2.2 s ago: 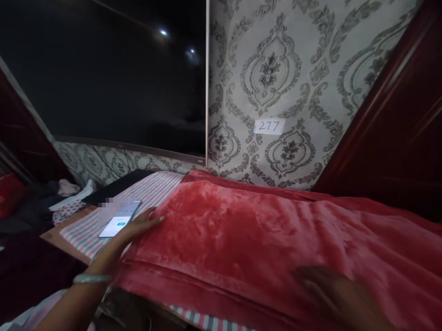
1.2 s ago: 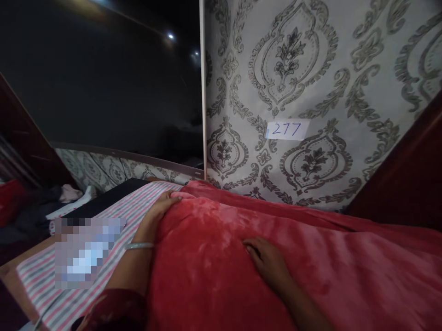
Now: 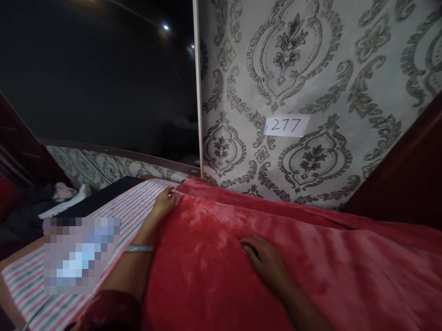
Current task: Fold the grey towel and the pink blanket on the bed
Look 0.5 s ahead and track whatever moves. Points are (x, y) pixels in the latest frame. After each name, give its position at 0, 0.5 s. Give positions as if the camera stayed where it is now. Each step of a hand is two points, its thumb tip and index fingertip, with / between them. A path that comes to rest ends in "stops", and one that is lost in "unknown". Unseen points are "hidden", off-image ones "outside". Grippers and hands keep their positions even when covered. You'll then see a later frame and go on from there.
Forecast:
left hand: (178, 196)/(176, 189) (174, 196)/(174, 198)

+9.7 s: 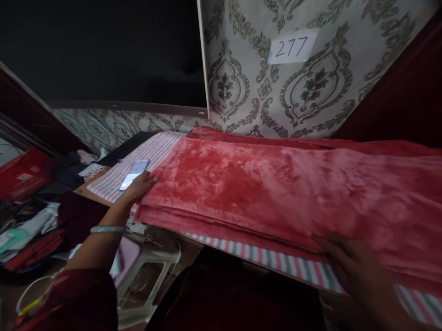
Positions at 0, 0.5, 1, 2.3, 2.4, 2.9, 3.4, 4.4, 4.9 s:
pink plush blanket: (283, 193) (290, 192) (280, 172) (278, 194) (272, 188) (275, 194) (261, 182) (229, 168) (235, 176)
right hand: (330, 253)/(313, 239) (325, 246)/(308, 234) (327, 234)/(315, 225) unknown

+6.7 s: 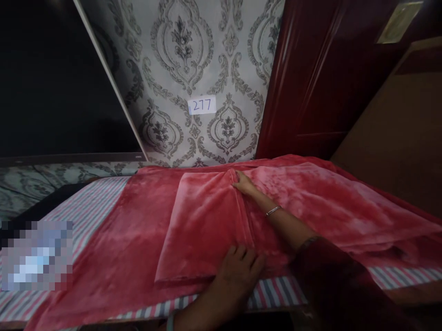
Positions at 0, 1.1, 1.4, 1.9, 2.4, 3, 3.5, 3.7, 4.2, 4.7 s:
pink plush blanket: (276, 216) (265, 214) (265, 212) (261, 214) (268, 217) (252, 208) (217, 216) (210, 221) (212, 223) (210, 218)
left hand: (254, 272)/(264, 254) (195, 176)/(194, 175) (192, 173)/(190, 179) (189, 173)/(187, 179) unknown
right hand: (231, 182)/(232, 170) (244, 201)/(239, 191) (235, 178)/(235, 179) (234, 177)/(234, 180) (228, 181)/(227, 169) (219, 183)/(217, 179) (165, 178)/(167, 174) (171, 186)/(170, 180) (178, 182)/(182, 187) (179, 174)/(183, 174)

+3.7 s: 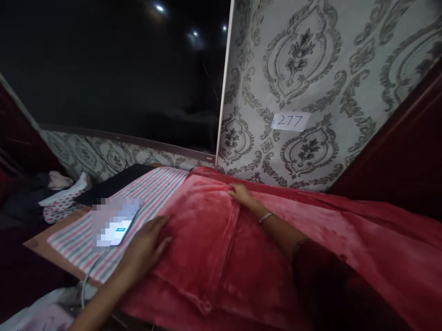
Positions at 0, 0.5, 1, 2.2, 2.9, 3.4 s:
pink plush blanket: (283, 253) (282, 255) (277, 246) (271, 244) (284, 236) (296, 237)
left hand: (170, 239)/(171, 222) (216, 281)/(222, 257) (221, 277)/(233, 259) (222, 251)/(222, 231) (313, 307)/(313, 301) (289, 292)/(299, 291)
right hand: (229, 192)/(228, 185) (237, 190)/(239, 195) (238, 181)/(241, 182) (260, 239)/(261, 219) outside outside

